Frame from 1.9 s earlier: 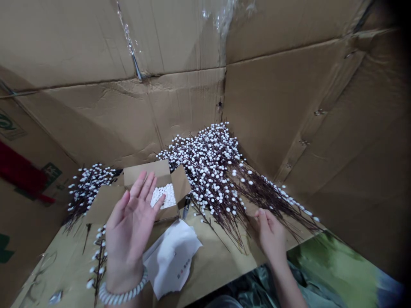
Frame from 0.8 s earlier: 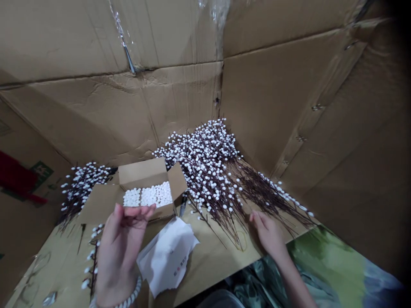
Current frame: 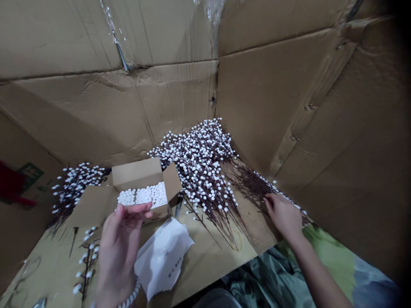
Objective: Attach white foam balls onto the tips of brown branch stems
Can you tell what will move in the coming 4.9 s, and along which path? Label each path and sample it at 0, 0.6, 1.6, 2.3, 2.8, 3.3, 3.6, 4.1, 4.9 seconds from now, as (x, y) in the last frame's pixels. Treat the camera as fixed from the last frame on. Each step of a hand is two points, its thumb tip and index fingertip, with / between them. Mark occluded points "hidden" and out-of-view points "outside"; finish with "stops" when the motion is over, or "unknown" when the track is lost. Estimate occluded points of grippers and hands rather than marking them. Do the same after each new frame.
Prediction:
bare brown branch stem: (260, 187) (263, 166) (109, 271) (124, 248) (134, 233) (148, 227) (160, 237) (157, 230) (153, 227)
small white paper piece: hidden hidden (184, 238) (179, 237) (168, 248) (159, 257) (151, 276) (146, 285) (150, 277)
left hand: (125, 206)/(139, 207) (148, 209)/(146, 196) (113, 304)/(123, 303) unknown
right hand: (266, 199)/(265, 199) (273, 188)/(271, 185) (186, 238)/(183, 236) (179, 235)/(182, 238) (170, 245)/(171, 245) (168, 255)/(158, 262) (171, 276)/(147, 282) (166, 285)/(142, 298) (165, 273)/(150, 282)

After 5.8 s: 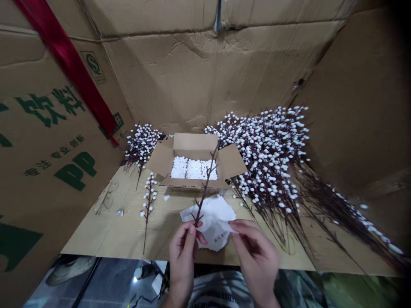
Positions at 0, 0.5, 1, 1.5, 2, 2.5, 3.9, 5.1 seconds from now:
bare brown branch stem: (205, 190) (206, 190) (207, 191) (209, 192) (211, 192) (218, 197) (203, 190) (214, 203)
small white paper piece: (225, 226) (214, 208) (215, 212) (214, 212) (227, 214) (214, 216) (214, 217) (246, 221)
left hand: (194, 225)/(200, 224) (198, 227)/(204, 230) (198, 227)/(204, 232) (199, 227)/(205, 234) (198, 226)/(203, 232) (199, 230)/(201, 228) (187, 227)/(190, 225) (195, 231)/(197, 227)
right hand: (235, 231)/(230, 233) (216, 208)/(217, 208) (219, 212)/(219, 211) (218, 211)/(219, 211) (230, 216)/(229, 217) (230, 224)/(214, 220) (221, 216)/(212, 218) (252, 221)/(254, 220)

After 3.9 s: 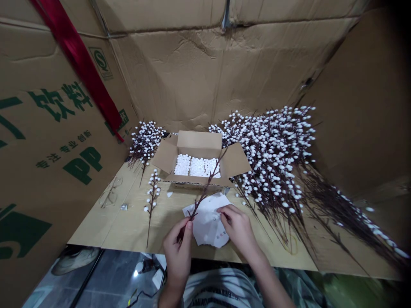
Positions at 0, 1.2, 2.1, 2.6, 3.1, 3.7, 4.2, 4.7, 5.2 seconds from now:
bare brown branch stem: (207, 187) (217, 200) (202, 190) (214, 204) (214, 199) (208, 194) (212, 195) stops
small white paper piece: (217, 214) (250, 217) (236, 214) (249, 214) (240, 213) (239, 213) (234, 218) (234, 214) (234, 218)
left hand: (191, 222)/(193, 220) (198, 227)/(200, 223) (186, 221)/(188, 218) (194, 228)/(196, 221) (191, 228)/(193, 222) (189, 226)/(191, 223) (188, 230)/(191, 226) stops
right hand: (224, 213)/(215, 215) (256, 217)/(258, 217) (237, 215)/(237, 214) (250, 215)/(254, 214) (237, 212)/(242, 212) (234, 220)/(229, 213) (235, 220)/(238, 214) (233, 219)/(237, 218) (238, 218)/(239, 216)

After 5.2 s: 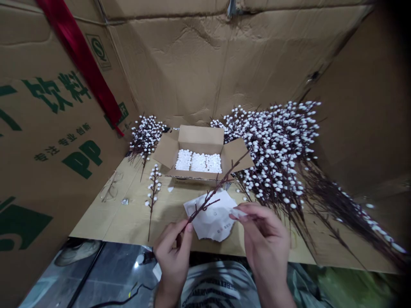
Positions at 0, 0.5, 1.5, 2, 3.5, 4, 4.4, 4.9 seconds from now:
bare brown branch stem: (215, 191) (215, 199) (217, 197) (215, 191) (209, 189) stops
small white paper piece: (237, 213) (228, 213) (232, 211) (240, 210) (231, 197) (221, 201) (231, 197) (222, 200)
right hand: (241, 213)/(242, 211) (234, 212)/(229, 211) (237, 208)/(236, 207) (240, 210)/(242, 209) (231, 200)/(231, 198) (223, 202)/(224, 200) (233, 199)/(234, 197) (223, 201)/(223, 200)

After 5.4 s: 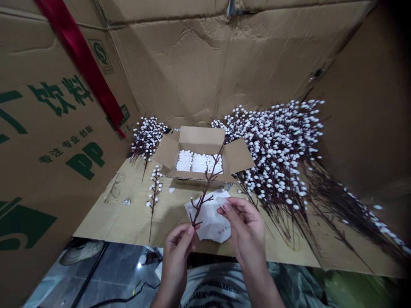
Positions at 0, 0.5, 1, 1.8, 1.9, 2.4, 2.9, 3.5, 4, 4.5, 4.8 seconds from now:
bare brown branch stem: (207, 187) (207, 190) (215, 200) (216, 204) (216, 204) (216, 194) (207, 193) (209, 193) stops
small white paper piece: (222, 202) (238, 198) (239, 204) (237, 206) (237, 206) (258, 201) (232, 190) (228, 188) (233, 186) (235, 171) (234, 172)
left hand: (193, 226)/(195, 229) (193, 225)/(194, 227) (190, 229)/(192, 224) (187, 232)/(191, 226) (186, 232)/(191, 226) (189, 232)/(191, 227) stops
right hand: (224, 203)/(224, 202) (239, 201)/(240, 200) (244, 206)/(241, 203) (243, 208)/(241, 205) (242, 208)/(239, 206) (259, 204)/(264, 201) (234, 194)/(237, 191) (230, 192)/(232, 189) (235, 189)/(237, 188) (237, 176)/(241, 173) (235, 176)/(239, 174)

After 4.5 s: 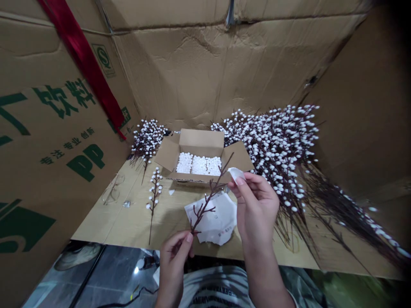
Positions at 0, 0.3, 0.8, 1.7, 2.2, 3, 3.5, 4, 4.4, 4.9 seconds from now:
bare brown branch stem: (211, 194) (211, 194) (213, 195) (217, 197) (216, 197) (218, 198) (217, 197) (219, 199) stops
small white paper piece: (235, 174) (234, 174) (230, 168) (227, 170) (228, 173) (234, 172) (226, 179) stops
left hand: (191, 233)/(195, 236) (191, 233)/(196, 236) (191, 233)/(196, 239) (194, 235)/(200, 239) (194, 234)/(200, 238) (195, 235)/(200, 240) (193, 236)/(200, 239) (195, 236)/(200, 238) (198, 236)/(204, 243) (198, 236)/(205, 244)
right hand: (237, 178)/(241, 176) (235, 178)/(239, 176) (233, 171)/(237, 168) (228, 174)/(233, 171) (229, 178)/(234, 175) (233, 177)/(238, 173) (227, 182)/(232, 181) (228, 185)/(234, 184) stops

